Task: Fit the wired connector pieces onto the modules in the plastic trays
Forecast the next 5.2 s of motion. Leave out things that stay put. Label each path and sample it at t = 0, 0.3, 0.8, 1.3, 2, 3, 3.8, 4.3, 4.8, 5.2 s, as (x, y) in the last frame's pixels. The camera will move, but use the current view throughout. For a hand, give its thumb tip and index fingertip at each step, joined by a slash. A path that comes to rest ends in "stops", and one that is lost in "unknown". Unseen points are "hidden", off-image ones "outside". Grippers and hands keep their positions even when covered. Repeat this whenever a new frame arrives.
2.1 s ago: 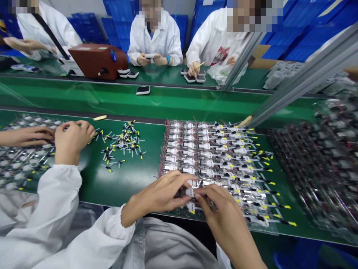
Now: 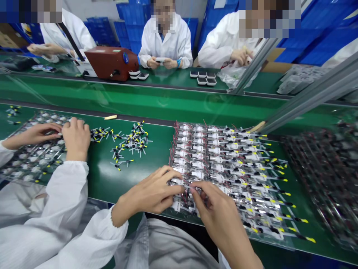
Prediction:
black connector with yellow tab: (189, 187) (186, 185) (186, 185) (182, 190) (182, 191) (183, 190) (199, 196) stops
black connector with yellow tab: hidden hidden hidden hidden hidden hidden (143, 154) (218, 205) (225, 198) (224, 194)
left hand: (170, 194)/(182, 194) (172, 193)/(180, 194) (175, 196)/(181, 196) (178, 196)/(182, 187) (178, 197)/(182, 188) (179, 200)/(183, 189) (144, 159)/(144, 161) (208, 204)/(207, 197) (184, 196)/(188, 197) (194, 200)/(195, 197)
right hand: (195, 189)/(190, 190) (194, 188)/(185, 187) (193, 188)/(186, 189) (188, 190)/(183, 195) (187, 191)/(183, 195) (193, 193)/(185, 190) (222, 205)/(214, 194) (225, 207)/(218, 204) (229, 201)/(225, 197) (230, 201)/(222, 191)

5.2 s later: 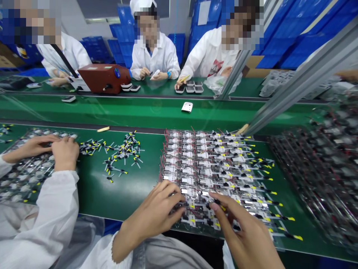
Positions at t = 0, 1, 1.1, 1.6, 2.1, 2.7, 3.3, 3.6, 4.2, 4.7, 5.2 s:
black connector with yellow tab: (211, 200) (212, 200) (207, 197) (205, 195) (197, 188) (194, 191) (194, 192) (194, 192) (194, 192) hidden hidden
left hand: (184, 209)/(185, 205) (173, 191)/(190, 195) (175, 192)/(194, 197) (183, 193)/(191, 194) (192, 196)/(196, 188) (189, 195)/(192, 189) (191, 196)/(193, 189) (191, 195)/(192, 189) (191, 195)/(193, 190) (189, 202)/(192, 187) (116, 175)/(120, 173)
right hand: (216, 206)/(211, 197) (214, 202)/(210, 201) (212, 199)/(209, 199) (206, 193)/(202, 196) (203, 189)/(199, 191) (199, 191)/(196, 195) stops

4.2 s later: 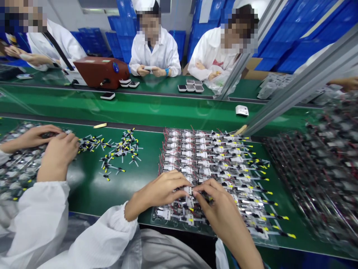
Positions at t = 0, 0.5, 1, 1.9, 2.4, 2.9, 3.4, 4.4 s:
black connector with yellow tab: hidden hidden (118, 172) (192, 195) (180, 192) (175, 189) (170, 187) (170, 190)
left hand: (190, 194)/(191, 189) (187, 201)/(191, 186) (112, 173)/(117, 171) (163, 192)/(170, 191) (160, 192)/(167, 194) (166, 194)/(169, 189) (166, 194)/(170, 186) (169, 193)/(171, 188)

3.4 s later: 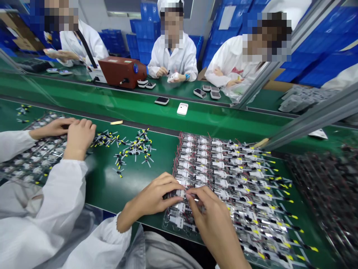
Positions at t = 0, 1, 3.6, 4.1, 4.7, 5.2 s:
black connector with yellow tab: (186, 193) (186, 196) (206, 188) hidden hidden hidden
black connector with yellow tab: hidden hidden (175, 182) (224, 215) (233, 191) (228, 191)
left hand: (182, 199)/(186, 191) (185, 199)/(186, 193) (170, 185)/(173, 186) (221, 211)/(216, 206) (199, 184)/(204, 190) (198, 183)/(203, 189)

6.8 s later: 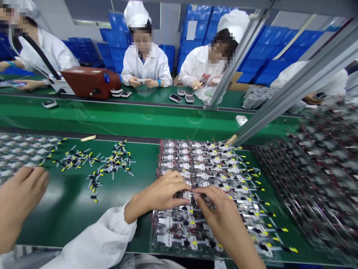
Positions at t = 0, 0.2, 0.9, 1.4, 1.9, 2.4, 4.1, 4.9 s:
black connector with yellow tab: hidden hidden hidden hidden hidden hidden (156, 212) (182, 191)
left hand: (192, 205)/(192, 192) (191, 205)/(191, 193) (191, 207)/(190, 195) (193, 206)/(191, 196) (193, 207)/(191, 195) (193, 208)/(191, 196) (154, 214)/(156, 209) (156, 194)/(173, 199)

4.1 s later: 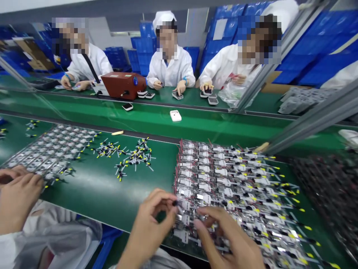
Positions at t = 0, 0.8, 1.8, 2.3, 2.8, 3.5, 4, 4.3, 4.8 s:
black connector with yellow tab: (176, 203) (201, 190) (189, 189) (189, 190) (188, 190) (188, 192) hidden hidden hidden
left hand: (174, 205)/(175, 201) (174, 189)/(190, 197) (186, 197)/(188, 187) (186, 197)/(191, 189) (187, 197)/(191, 191) (188, 200)/(192, 191) (185, 195)/(187, 191) (169, 173)/(170, 172) (145, 165)/(147, 165)

